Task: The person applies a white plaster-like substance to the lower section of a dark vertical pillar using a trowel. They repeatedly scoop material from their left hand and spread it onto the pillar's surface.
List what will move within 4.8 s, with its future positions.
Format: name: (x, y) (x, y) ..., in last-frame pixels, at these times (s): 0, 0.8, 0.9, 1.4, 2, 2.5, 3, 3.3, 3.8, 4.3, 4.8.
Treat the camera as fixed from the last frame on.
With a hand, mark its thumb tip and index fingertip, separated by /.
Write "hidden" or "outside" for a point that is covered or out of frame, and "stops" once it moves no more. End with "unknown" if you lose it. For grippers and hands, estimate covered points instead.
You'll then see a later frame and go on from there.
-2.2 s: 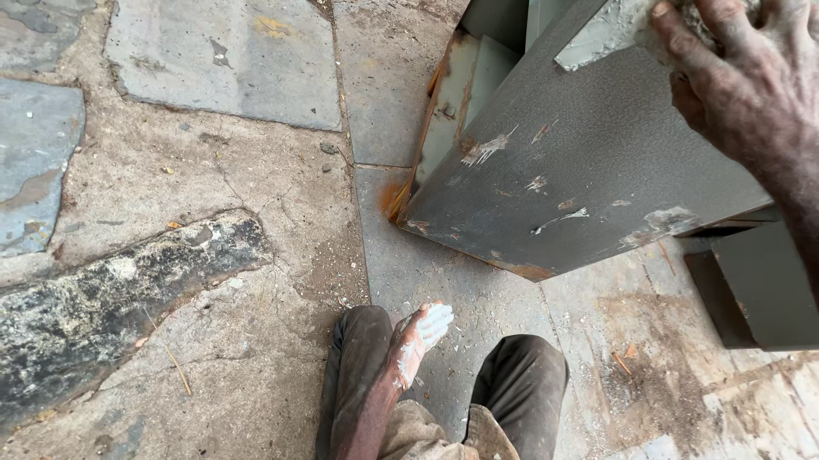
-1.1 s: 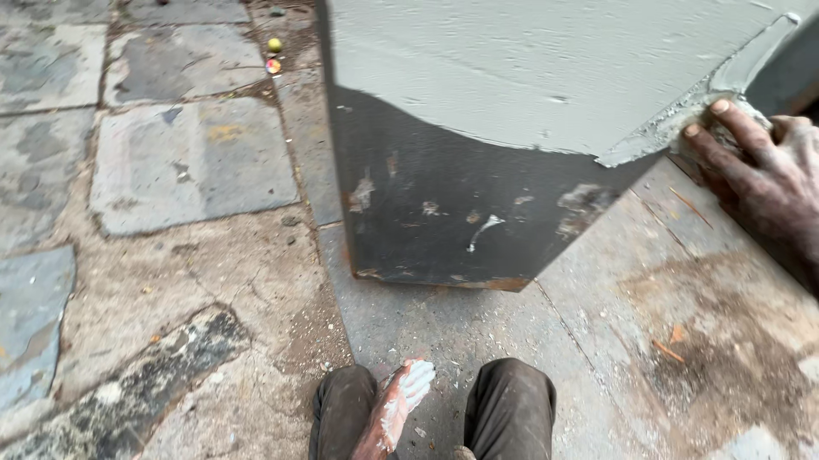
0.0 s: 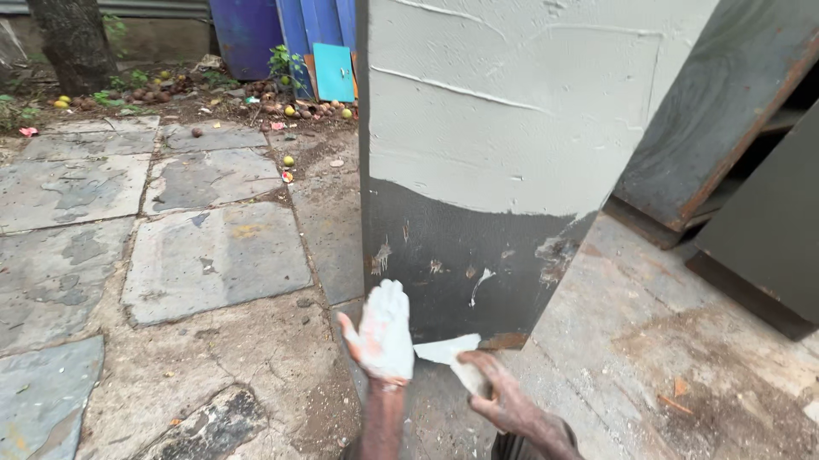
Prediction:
wide T-shaped putty trowel: (458, 358) (529, 179) (454, 60) (378, 30) (428, 42) (636, 50) (507, 266) (458, 365) (480, 402) (444, 428) (428, 402)
left hand: (343, 319)/(381, 290) (351, 337)/(394, 318) (354, 349)/(394, 329) (352, 365)/(393, 347) (359, 366)/(397, 356) (404, 355)/(442, 349) (460, 236)/(522, 231) (363, 321)/(407, 295) (433, 313)/(487, 324) (368, 330)/(428, 317) (331, 349)/(391, 343)
right hand: (474, 396)/(465, 352) (537, 227)/(542, 180) (492, 121)/(458, 88) (433, 63)/(387, 44) (477, 74)/(436, 56) (669, 96)/(628, 73) (528, 317)/(521, 277) (476, 405)/(463, 366) (505, 420)/(482, 399) (486, 442)/(441, 445) (473, 413)/(416, 412)

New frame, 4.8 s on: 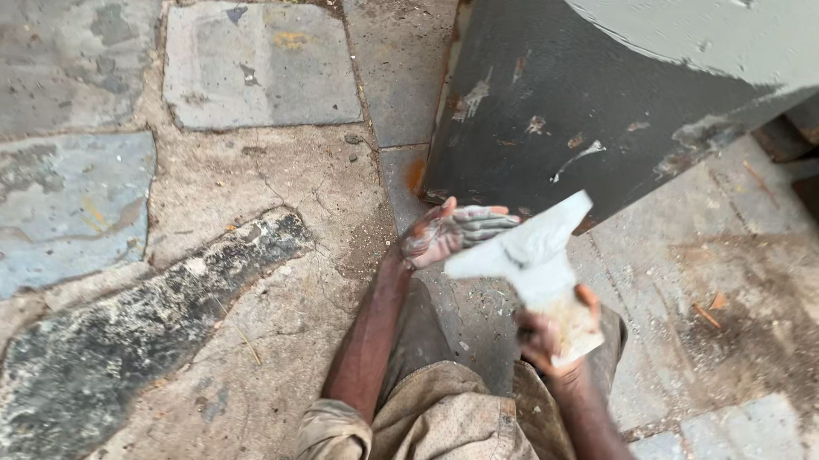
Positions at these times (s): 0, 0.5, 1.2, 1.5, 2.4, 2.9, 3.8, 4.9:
wide T-shaped putty trowel: (540, 268) (578, 3) (547, 5) (643, 35) (728, 155) (517, 225) (572, 244) (541, 292)
left hand: (445, 195)/(497, 205) (421, 255)/(449, 252) (432, 269)/(456, 271) (429, 279)/(451, 283) (532, 230)/(545, 238) (463, 186)/(515, 171) (454, 169)/(511, 173) (512, 171)/(565, 203)
right hand: (585, 290)/(527, 274) (632, 51)/(605, 1) (601, 34)/outside (663, 86)/(645, 55) (715, 199)/(715, 168) (530, 278)/(529, 227) (584, 267)/(574, 246) (582, 300)/(538, 282)

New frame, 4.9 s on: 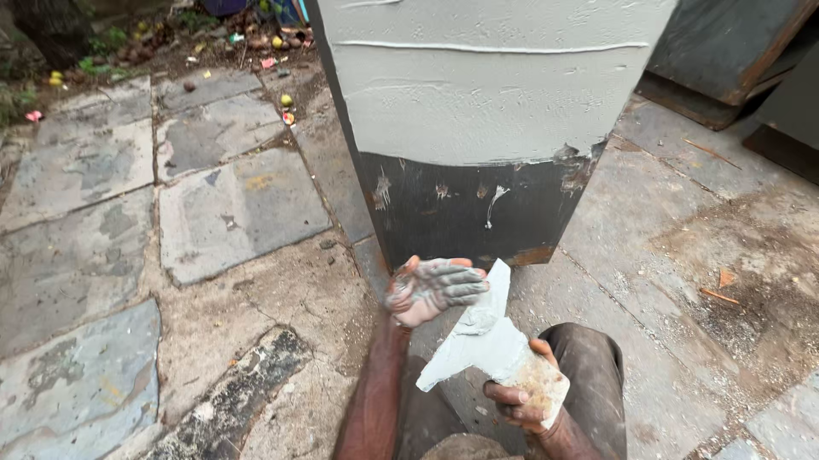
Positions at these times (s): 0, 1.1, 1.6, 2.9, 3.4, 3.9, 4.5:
wide T-shaped putty trowel: (493, 348) (501, 271) (356, 25) (593, 13) (574, 193) (470, 328) (484, 374)
left hand: (410, 254)/(467, 263) (350, 284)/(386, 262) (363, 322)/(395, 304) (407, 321)/(434, 312) (492, 218)/(551, 215) (359, 295)/(399, 264) (452, 277)/(492, 277)
right hand: (534, 341)/(484, 340) (508, 316)/(515, 270) (420, 71)/(364, 36) (640, 72)/(601, 39) (599, 240)/(574, 193) (486, 361)/(470, 322) (529, 371)/(480, 385)

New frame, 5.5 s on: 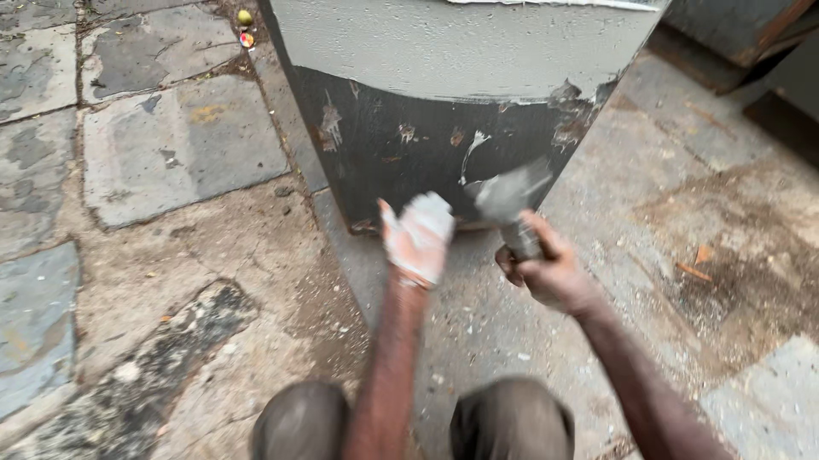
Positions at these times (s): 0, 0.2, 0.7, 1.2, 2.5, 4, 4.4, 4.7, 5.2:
wide T-shaped putty trowel: (512, 204) (446, 277) (509, 275) (492, 316) (351, 66) (630, 78) (592, 200) (491, 269) (500, 276)
left hand: (381, 202)/(429, 190) (392, 259)/(447, 230) (356, 285)/(399, 256) (401, 262)/(435, 254) (379, 284)/(412, 266) (435, 262)/(455, 262) (455, 201)/(484, 193) (399, 259)/(442, 236) (402, 233)/(457, 220)
right hand: (517, 268)/(509, 208) (478, 328)/(455, 278) (523, 304)/(497, 281) (505, 347)/(498, 317) (411, 85)/(376, 65) (618, 134)/(623, 100) (604, 245)/(589, 202) (487, 302)/(480, 292) (507, 310)/(504, 272)

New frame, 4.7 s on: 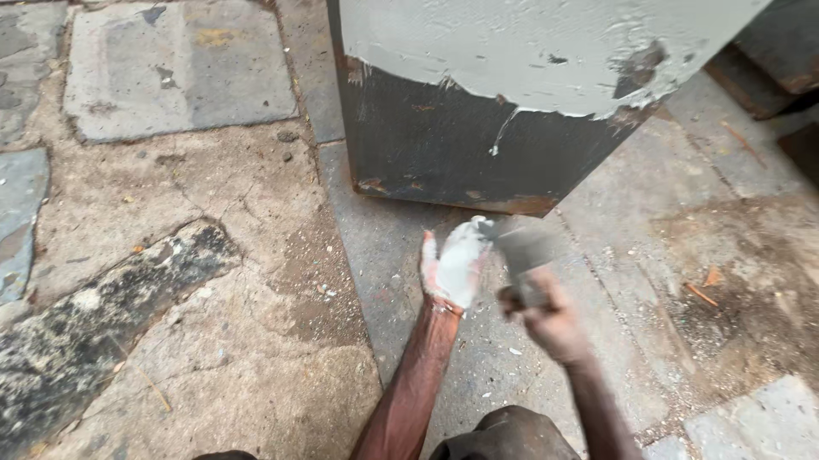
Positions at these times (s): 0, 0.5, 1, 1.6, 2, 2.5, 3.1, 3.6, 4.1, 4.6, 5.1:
wide T-shaped putty trowel: (522, 256) (526, 266) (568, 250) (684, 31) (601, 151) (686, 26) (602, 119) (522, 181) (472, 277) (512, 307) (457, 98)
left hand: (423, 232)/(471, 216) (444, 201)/(496, 199) (505, 270)/(503, 269) (465, 261)/(470, 265) (470, 268)/(470, 272) (466, 266)/(468, 270) (460, 262)/(462, 264) (428, 200)/(464, 204) (365, 215)/(422, 193) (477, 236)/(515, 239) (397, 265)/(422, 260)
right hand: (513, 288)/(505, 278) (531, 301)/(530, 263) (603, 272)/(546, 255) (635, 103)/(702, 43) (565, 195)/(602, 156) (653, 93)/(722, 20) (556, 177)/(607, 133) (513, 226)/(533, 181) (485, 310)/(481, 272) (560, 306)/(506, 308) (481, 158)/(461, 101)

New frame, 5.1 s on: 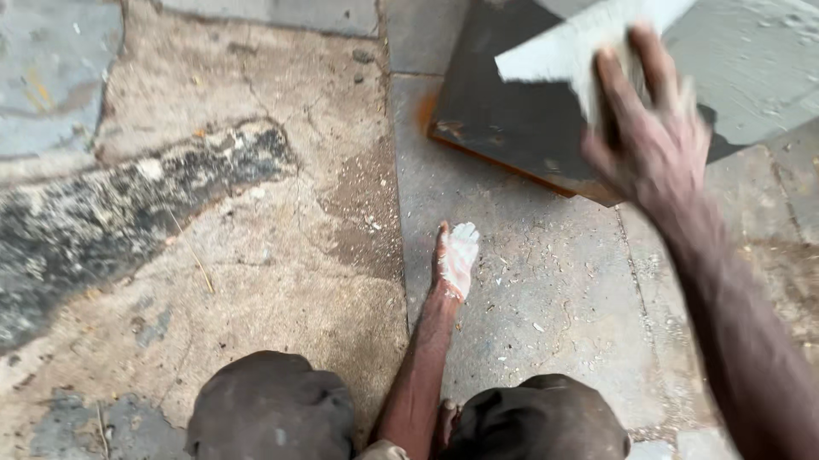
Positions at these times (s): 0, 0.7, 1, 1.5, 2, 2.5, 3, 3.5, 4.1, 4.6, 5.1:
wide T-shaped putty trowel: (599, 51) (557, 1) (575, 11) (724, 98) (732, 173) (509, 282) (527, 248) (624, 280) outside outside outside
left hand: (441, 224)/(460, 226) (464, 233)/(490, 236) (462, 239)/(484, 241) (448, 261)/(467, 262) (516, 244)/(521, 248) (456, 228)/(503, 249) (396, 181)/(457, 157) (421, 210)/(475, 199) (422, 215)/(463, 208) (427, 221)/(467, 215) (419, 224)/(457, 219)
right hand: (595, 129)/(607, 56) (606, 48)/(584, 9) (624, 59)/(600, 17) (728, 157)/(730, 126) (707, 205)/(720, 176) (508, 339)/(515, 287) (535, 288)/(544, 246) (650, 306)/(609, 283) outside outside (813, 50)/outside

